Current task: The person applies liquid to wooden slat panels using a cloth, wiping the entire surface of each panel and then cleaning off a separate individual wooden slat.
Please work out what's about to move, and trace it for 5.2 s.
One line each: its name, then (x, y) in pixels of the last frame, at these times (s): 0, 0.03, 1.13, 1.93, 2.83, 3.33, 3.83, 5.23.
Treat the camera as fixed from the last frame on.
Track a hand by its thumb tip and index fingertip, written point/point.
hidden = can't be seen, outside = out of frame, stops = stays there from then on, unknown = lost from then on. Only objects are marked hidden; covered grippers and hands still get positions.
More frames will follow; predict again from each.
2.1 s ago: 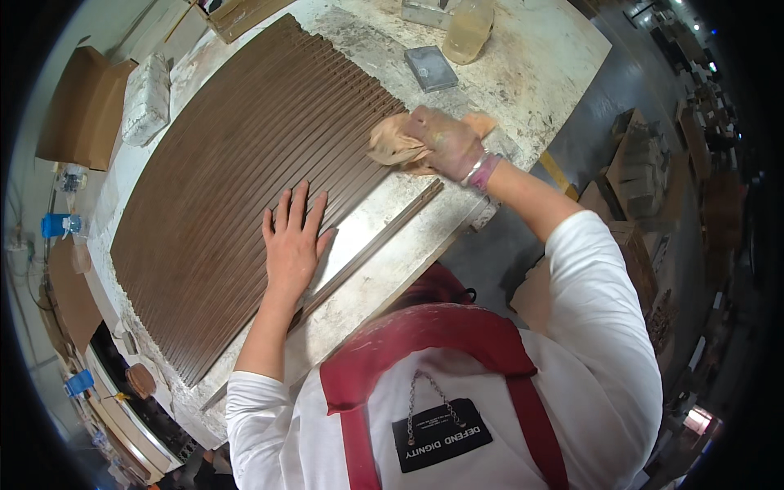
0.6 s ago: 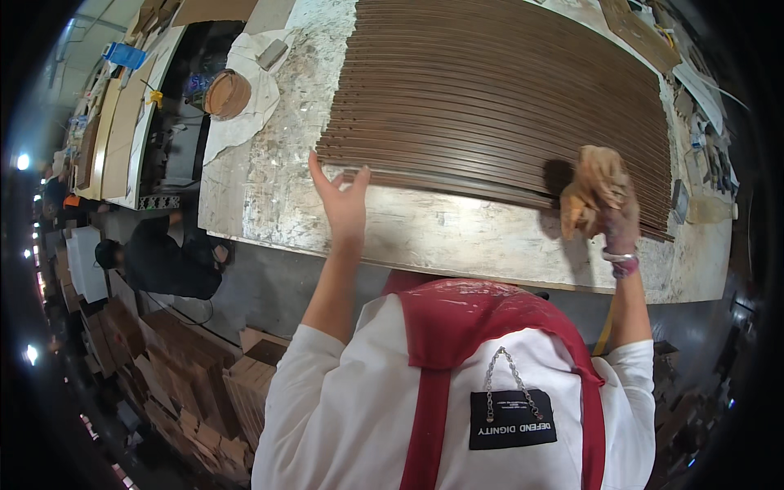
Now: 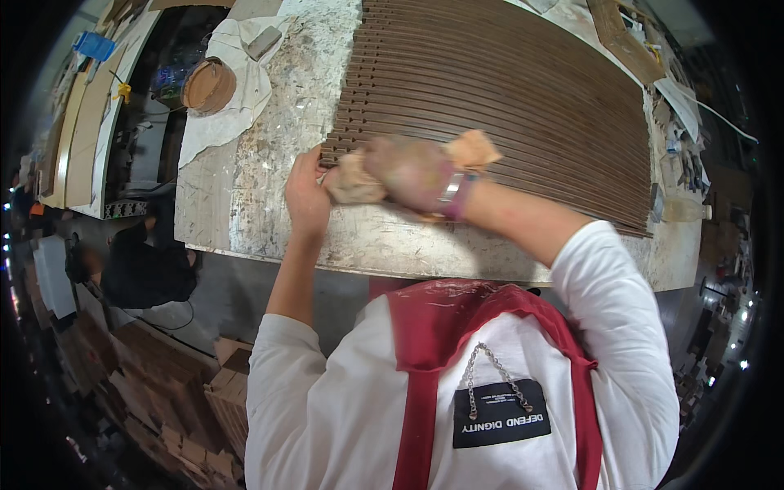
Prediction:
tan wiping cloth: (365, 175) (352, 174) (322, 173) (347, 180) (604, 190) (419, 182) (372, 149) (551, 200)
long brown wooden slat: (478, 200) (478, 197) hidden hidden (471, 212) (460, 215) (460, 215) (511, 215)
left hand: (342, 168)/(326, 145) (341, 167)/(325, 145) (346, 166)/(338, 158) (343, 167)/(338, 154) (345, 218)/(346, 187) (350, 163)/(328, 128) (322, 161)/(315, 144) (475, 221)/(505, 172)
right hand: (404, 179)/(398, 169) (398, 177)/(392, 166) (336, 167)/(331, 156) (351, 174)/(345, 169) (615, 198)/(623, 171) (430, 177)/(428, 172) (319, 162)/(317, 144) (563, 209)/(558, 205)

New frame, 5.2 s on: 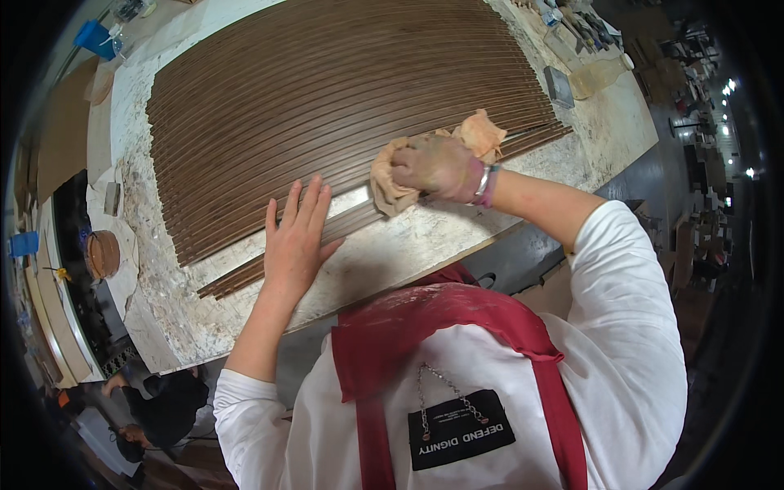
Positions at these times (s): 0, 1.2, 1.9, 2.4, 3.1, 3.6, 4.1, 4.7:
tan wiping cloth: (402, 174) (556, 150) (558, 174) (468, 143) (549, 135) (542, 128) (496, 138) (499, 130)
long brown wooden slat: (361, 219) (384, 193) (403, 188) (410, 185) (434, 181) (443, 176) (431, 180) (436, 179)
left hand: (334, 243)/(325, 185) (305, 230)/(282, 180) (186, 261)/(173, 258) (360, 209)/(350, 162) (408, 185)/(437, 159) (406, 181)/(440, 158) (416, 190)/(434, 167) (427, 191)/(438, 167)
right hand: (420, 174)/(414, 173) (570, 125)/(572, 111) (555, 142)/(551, 129) (505, 141)/(501, 129) (542, 130)/(534, 126) (544, 121)/(545, 109) (505, 146)/(506, 130) (507, 142)/(507, 138)

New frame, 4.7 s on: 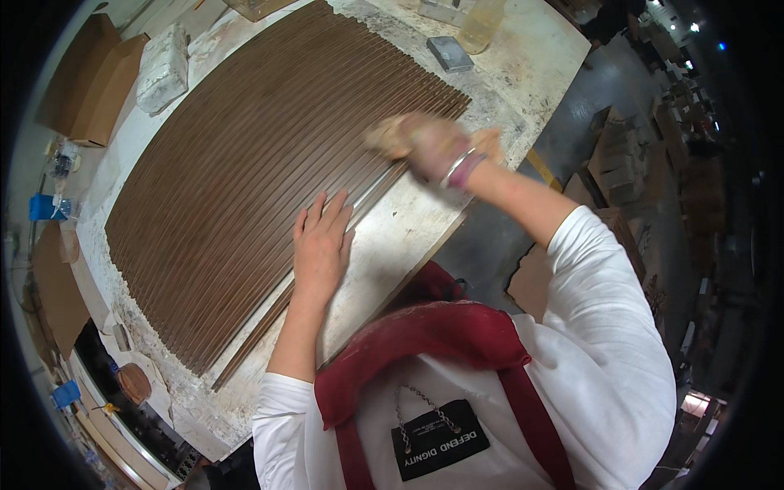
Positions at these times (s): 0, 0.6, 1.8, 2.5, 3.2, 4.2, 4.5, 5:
tan wiping cloth: (394, 137) (405, 117) (413, 120) (427, 106) (440, 93) (394, 142) (434, 116) (463, 117)
long brown wooden slat: (355, 217) (355, 215) (329, 258) stops
left hand: (349, 234)/(348, 208) (346, 234)/(346, 209) (348, 201)/(341, 167) (344, 203)/(338, 168) (346, 202)/(340, 167) (350, 198)/(343, 163) (352, 196)/(346, 162) (259, 315)/(207, 283)
right hand: (407, 145)/(407, 141) (406, 128)/(407, 127) (414, 130)/(415, 117) (412, 121)/(416, 114) (450, 94)/(447, 92) (406, 140)/(399, 133) (429, 115)/(417, 116) (448, 114)/(439, 95)

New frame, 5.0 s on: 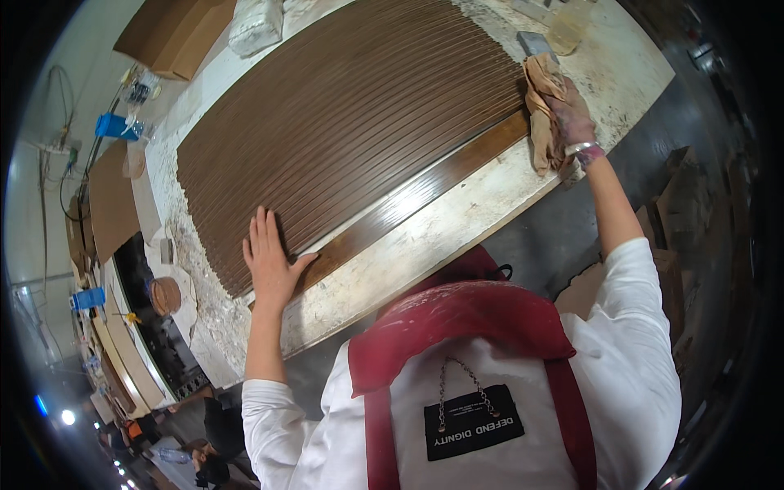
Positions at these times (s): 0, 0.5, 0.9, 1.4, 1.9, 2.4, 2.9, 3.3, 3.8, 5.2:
tan wiping cloth: (543, 110) (406, 167) (491, 107) (324, 213) (324, 239) (352, 197) (454, 150) (466, 154) (383, 167) (318, 204)
small bunch of brown wooden slats: hidden hidden (352, 210) (352, 210) (315, 248) (345, 224) (362, 210) (366, 217) (356, 232) (356, 232)
left hand: (311, 252)/(270, 211) (295, 255)/(266, 223) (293, 257)/(259, 224) (296, 254)/(262, 221) (305, 261)/(284, 226) (299, 260)/(281, 228) (295, 263)/(277, 229) (299, 273)/(289, 251) (301, 228)/(283, 197) (300, 228)/(284, 199)
right hand: (529, 105)/(523, 85) (403, 179)/(394, 164) (493, 98)/(488, 72) (329, 215)/(321, 216) (337, 239)/(328, 236) (347, 211)/(348, 205) (450, 135)/(442, 127) (455, 141)/(449, 114) (380, 178)/(373, 179) (334, 200)/(331, 185)

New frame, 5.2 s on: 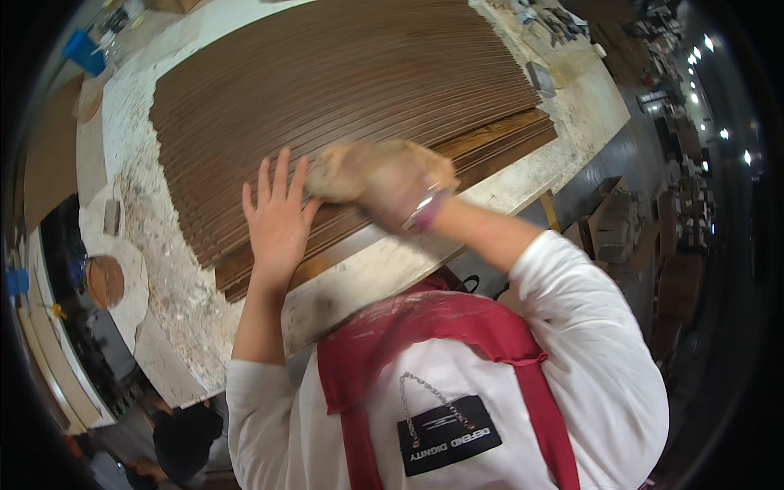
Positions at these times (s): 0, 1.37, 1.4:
tan wiping cloth: (349, 171) (475, 124) (495, 126)
right hand: (371, 170)/(368, 153) (475, 113)/(475, 114) (490, 107)/(488, 107)

